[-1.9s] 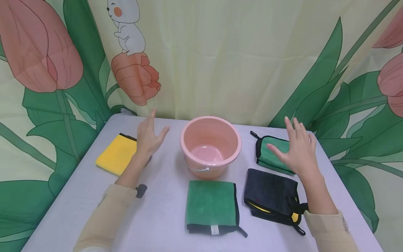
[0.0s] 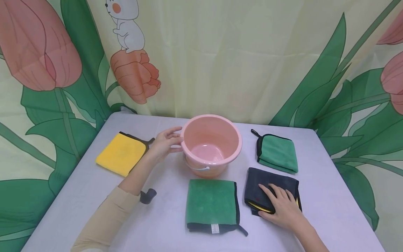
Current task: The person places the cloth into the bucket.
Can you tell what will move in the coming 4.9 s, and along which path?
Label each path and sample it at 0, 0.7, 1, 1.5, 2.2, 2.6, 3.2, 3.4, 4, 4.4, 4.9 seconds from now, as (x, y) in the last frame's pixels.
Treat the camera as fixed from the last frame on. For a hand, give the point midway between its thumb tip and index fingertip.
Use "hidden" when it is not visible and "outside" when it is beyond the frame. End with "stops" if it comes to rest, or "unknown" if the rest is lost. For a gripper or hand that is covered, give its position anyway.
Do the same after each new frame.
dark gray cloth with yellow inside: (272, 192) (273, 190) (273, 189) (274, 165) (256, 134) (229, 127) (219, 130) (217, 132) (212, 137) (211, 138) (208, 142)
right hand: (261, 200) (264, 201) (267, 198) (278, 175) (260, 146) (234, 137) (211, 144) (208, 146) (200, 151) stops

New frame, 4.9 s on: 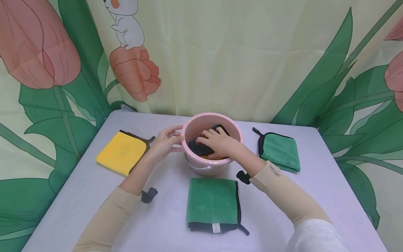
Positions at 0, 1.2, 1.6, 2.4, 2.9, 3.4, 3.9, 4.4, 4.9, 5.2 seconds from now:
green cloth with black trim: (279, 151) (279, 151) (278, 149) (279, 149) (279, 148) (281, 139) (278, 127) (266, 118) (248, 118) (235, 120)
right hand: (202, 152) (271, 146) (270, 152) (272, 152) (275, 148) (278, 140) (277, 130) (268, 123) (249, 122) (237, 125)

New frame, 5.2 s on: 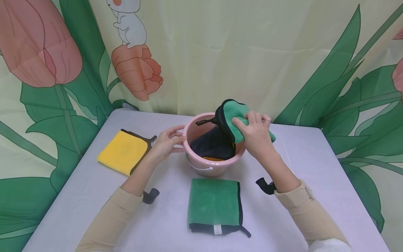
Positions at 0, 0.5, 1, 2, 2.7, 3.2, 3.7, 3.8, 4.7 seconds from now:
green cloth with black trim: (239, 122) (226, 126) (218, 131) (215, 136) stops
right hand: (240, 126) (224, 129) (212, 137) (205, 148) (206, 152) (211, 147) (224, 140) (228, 140) (243, 173)

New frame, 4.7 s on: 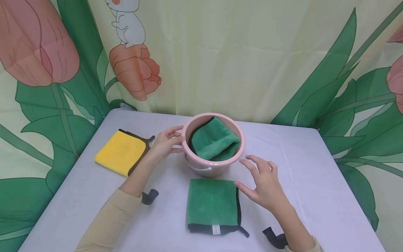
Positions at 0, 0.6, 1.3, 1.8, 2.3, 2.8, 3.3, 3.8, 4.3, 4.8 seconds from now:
green cloth with white tag: (213, 206) (213, 206) (213, 206) (214, 205) (214, 203) (215, 203) (218, 201) (226, 194) (237, 189) (252, 183)
right hand: (242, 173) (226, 196) (218, 216) (219, 216) (220, 209) (221, 208) (224, 205) (235, 199) (249, 191) (264, 183)

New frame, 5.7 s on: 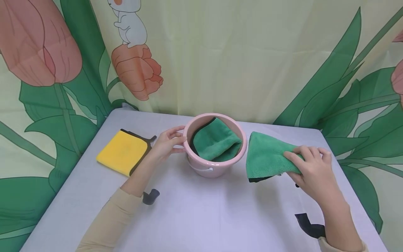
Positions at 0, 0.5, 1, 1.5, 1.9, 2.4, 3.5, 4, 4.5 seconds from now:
green cloth with white tag: (272, 156) (256, 141) (229, 134) (216, 134) (213, 135) (212, 140) stops
right hand: (289, 162) (271, 144) (244, 135) (226, 136) (216, 139) (211, 146) (209, 152) (240, 121) (252, 134)

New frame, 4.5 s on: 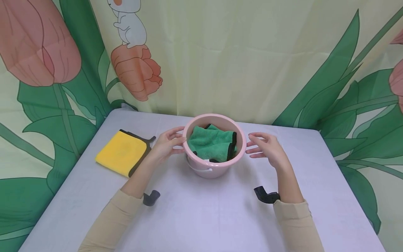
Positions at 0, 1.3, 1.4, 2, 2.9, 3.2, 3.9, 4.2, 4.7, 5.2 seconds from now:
yellow cloth with dark trim: (123, 153) (123, 153) (123, 153) (123, 153) (124, 152) (124, 150) (125, 150) (128, 149) (135, 133) (161, 117)
left hand: (187, 133) (163, 138) (159, 140) (136, 158) (131, 164) (130, 161) (132, 159) (134, 157) (139, 138) (162, 122)

